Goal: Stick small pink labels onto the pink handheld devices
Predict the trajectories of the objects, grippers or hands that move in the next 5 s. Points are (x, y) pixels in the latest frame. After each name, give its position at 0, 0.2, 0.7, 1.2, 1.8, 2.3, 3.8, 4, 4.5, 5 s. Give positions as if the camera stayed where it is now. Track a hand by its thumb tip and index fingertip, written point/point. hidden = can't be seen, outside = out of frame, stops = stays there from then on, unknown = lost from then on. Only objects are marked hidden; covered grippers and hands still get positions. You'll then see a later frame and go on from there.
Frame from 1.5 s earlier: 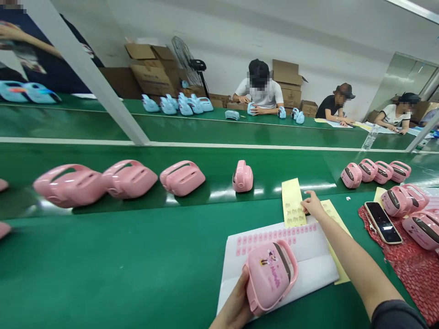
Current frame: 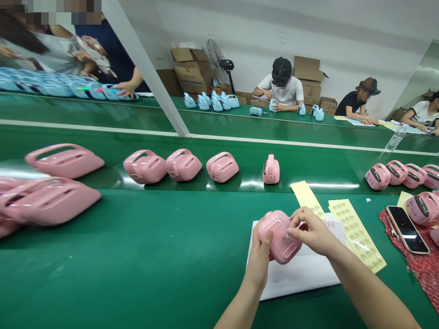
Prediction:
pink handheld device with handle: (280, 237) (281, 237) (283, 237) (272, 238) (271, 242) (273, 242) (275, 239) (276, 240) stops
left hand: (270, 227)/(267, 217) (273, 226)/(269, 216) (276, 226)/(270, 215) (258, 227)/(265, 218) (262, 235)/(262, 222) (260, 235)/(263, 223) (258, 236)/(273, 226) (260, 238)/(274, 224) (263, 240)/(278, 224) (265, 241)/(280, 226)
right hand: (285, 231)/(291, 234) (286, 232)/(289, 234) (288, 233)/(291, 235) (329, 215)/(326, 205) (334, 227)/(326, 214) (331, 226)/(327, 214) (294, 240)/(306, 216) (294, 238)/(306, 215) (297, 237)/(302, 217) (327, 213)/(328, 198)

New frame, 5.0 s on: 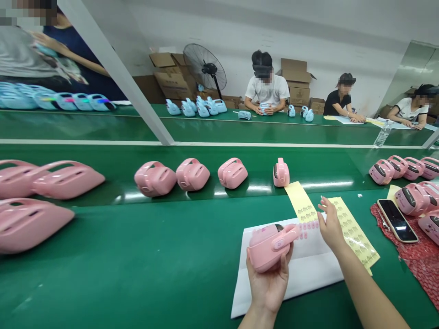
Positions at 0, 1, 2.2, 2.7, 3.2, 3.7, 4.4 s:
pink handheld device with handle: (272, 247) (272, 255) (289, 257) (290, 259) (293, 264) (328, 213) (323, 224)
left hand: (259, 246)/(274, 230) (256, 251)/(270, 239) (286, 279)/(285, 234) (285, 281)/(291, 237) (295, 293)/(294, 242) (298, 267)/(293, 240) (307, 230)/(311, 222)
right hand: (320, 212)/(320, 196) (320, 214)/(318, 196) (301, 251)/(288, 215) (301, 252)/(279, 216) (292, 246)/(286, 207) (330, 203)/(331, 186) (340, 214)/(332, 183)

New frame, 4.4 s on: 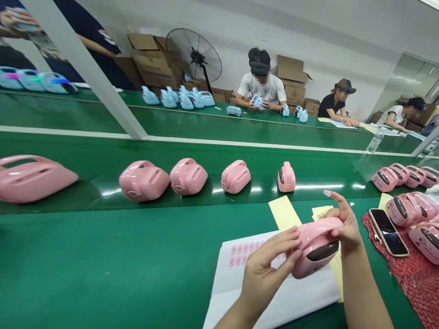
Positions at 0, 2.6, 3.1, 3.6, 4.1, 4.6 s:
pink handheld device with handle: (316, 248) (337, 184) stops
pink handheld device with handle: (286, 177) (301, 178) (260, 261) (251, 255) (256, 261) (260, 263)
left hand: (297, 251)/(302, 242) (273, 296)/(279, 282) (225, 281)/(249, 247) (220, 267)/(238, 250) (221, 270)/(262, 247) (227, 270)/(267, 248)
right hand: (335, 233)/(326, 193) (308, 173)/(316, 164) (296, 232)/(296, 208) (308, 245)/(296, 231) (271, 259)/(284, 220) (273, 264)/(281, 214)

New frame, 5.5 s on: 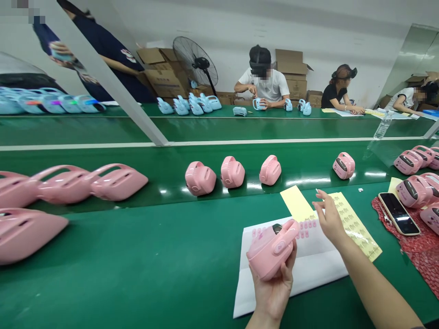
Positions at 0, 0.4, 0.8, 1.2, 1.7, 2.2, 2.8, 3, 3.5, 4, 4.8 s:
pink handheld device with handle: (272, 249) (272, 246) (280, 243) (292, 250) (293, 251) (293, 250) (291, 261) (290, 268) (288, 261) (293, 249) (295, 246)
left hand: (249, 252)/(281, 233) (249, 251)/(269, 234) (281, 264)/(265, 226) (292, 271)/(288, 234) (293, 272)/(288, 234) (294, 274)/(288, 234) (296, 300)/(283, 241) (282, 301)/(278, 241) (286, 274)/(276, 239) (282, 232)/(282, 230) (288, 227)/(285, 228)
right hand: (317, 207)/(316, 192) (315, 225)/(305, 212) (315, 217)/(316, 196) (300, 247)/(291, 212) (299, 244)/(292, 211) (299, 240)/(291, 211) (315, 202)/(313, 198) (315, 209)/(314, 212) (311, 213)/(312, 214) (298, 231)/(304, 232) (295, 237)/(300, 239)

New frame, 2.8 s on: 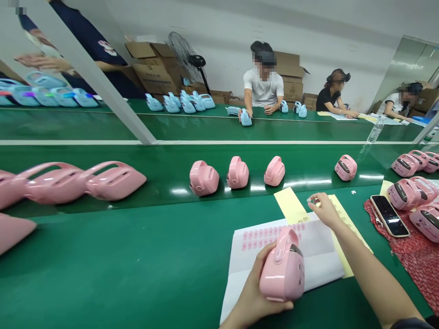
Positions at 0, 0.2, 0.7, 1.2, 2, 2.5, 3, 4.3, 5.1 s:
pink handheld device with handle: (283, 267) (282, 274) (279, 266) (282, 256) (283, 254) (281, 251) (278, 249) (318, 172) (331, 167)
left hand: (287, 308)/(275, 246) (272, 310)/(270, 246) (277, 280)/(268, 244) (274, 237)/(274, 234) (280, 231)/(277, 232) (273, 229)/(275, 231) (277, 231)/(273, 230) (289, 245)/(295, 242) (280, 241)/(293, 240)
right hand: (308, 205)/(307, 201) (309, 212)/(307, 215) (305, 216)/(306, 218) (291, 235)/(296, 236) (287, 242)/(292, 244) (299, 229)/(297, 235) (292, 243)/(285, 250) (320, 170)/(331, 159) (287, 172)/(300, 155)

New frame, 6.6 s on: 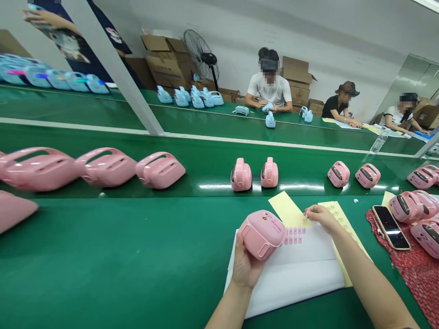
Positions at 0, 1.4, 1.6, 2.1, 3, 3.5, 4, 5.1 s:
pink handheld device with handle: (262, 235) (282, 242) (283, 242) (267, 237) (266, 238) (269, 239) (267, 243) (256, 243)
left hand: (240, 228)/(253, 216) (272, 228)/(271, 221) (273, 227)/(271, 220) (253, 228)/(258, 217) (248, 236)/(265, 220) (252, 239)/(270, 223) (254, 239)/(271, 225) (243, 240)/(247, 226)
right hand: (304, 213)/(307, 215) (286, 232)/(288, 233) (285, 233)/(287, 234) (309, 225)/(304, 210) (280, 234)/(288, 221) (286, 234)/(284, 230) (304, 218)/(303, 208) (303, 234)/(299, 223)

